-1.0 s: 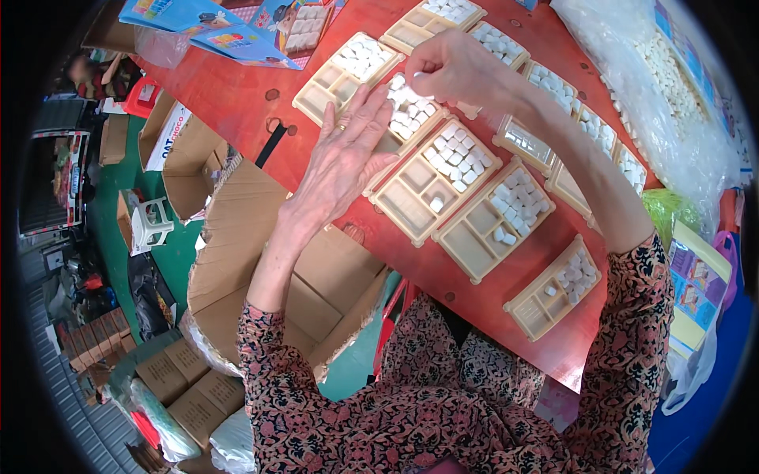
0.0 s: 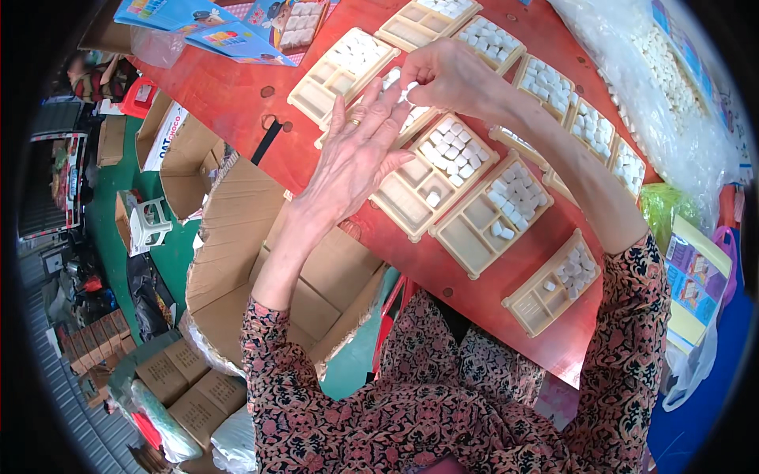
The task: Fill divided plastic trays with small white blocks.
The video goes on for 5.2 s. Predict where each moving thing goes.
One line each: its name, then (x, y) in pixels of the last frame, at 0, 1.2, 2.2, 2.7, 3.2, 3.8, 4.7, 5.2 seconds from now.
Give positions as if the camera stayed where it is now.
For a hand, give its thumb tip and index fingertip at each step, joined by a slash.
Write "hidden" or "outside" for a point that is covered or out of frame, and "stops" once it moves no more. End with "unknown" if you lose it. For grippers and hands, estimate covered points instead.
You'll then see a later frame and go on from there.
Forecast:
left hand: (407, 159)/(405, 104) (401, 142)/(406, 85) (392, 153)/(378, 98) (395, 153)/(381, 98) (386, 150)/(373, 92) (384, 125)/(381, 116) (405, 141)/(389, 95) (407, 143)/(388, 98)

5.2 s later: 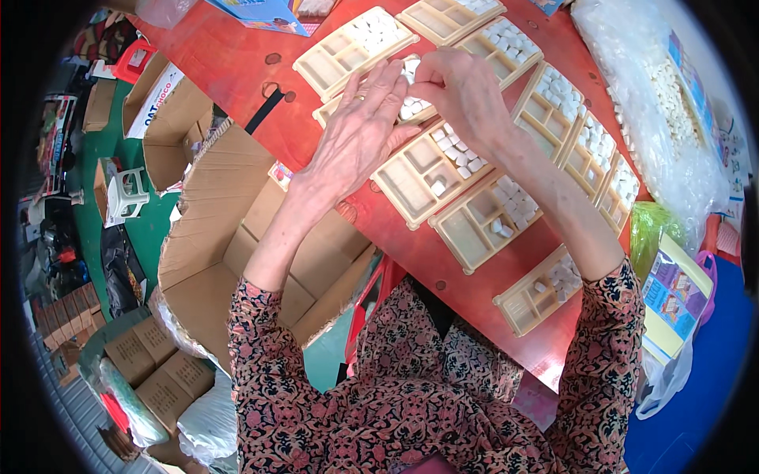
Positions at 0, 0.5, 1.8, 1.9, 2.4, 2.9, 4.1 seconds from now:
small white block: (410, 73) hidden hidden hidden (423, 49) hidden hidden
left hand: (414, 129)/(401, 80) (411, 128)/(402, 80) (393, 109)/(379, 61) (386, 106)/(372, 59) (417, 125)/(412, 70) (419, 115)/(405, 62) (420, 129)/(392, 61)
right hand: (422, 89)/(426, 82) (423, 91)/(429, 88) (421, 69)/(413, 55) (420, 65)/(415, 54) (435, 41)/(434, 41) (424, 63)/(420, 52) (410, 79)/(394, 65)

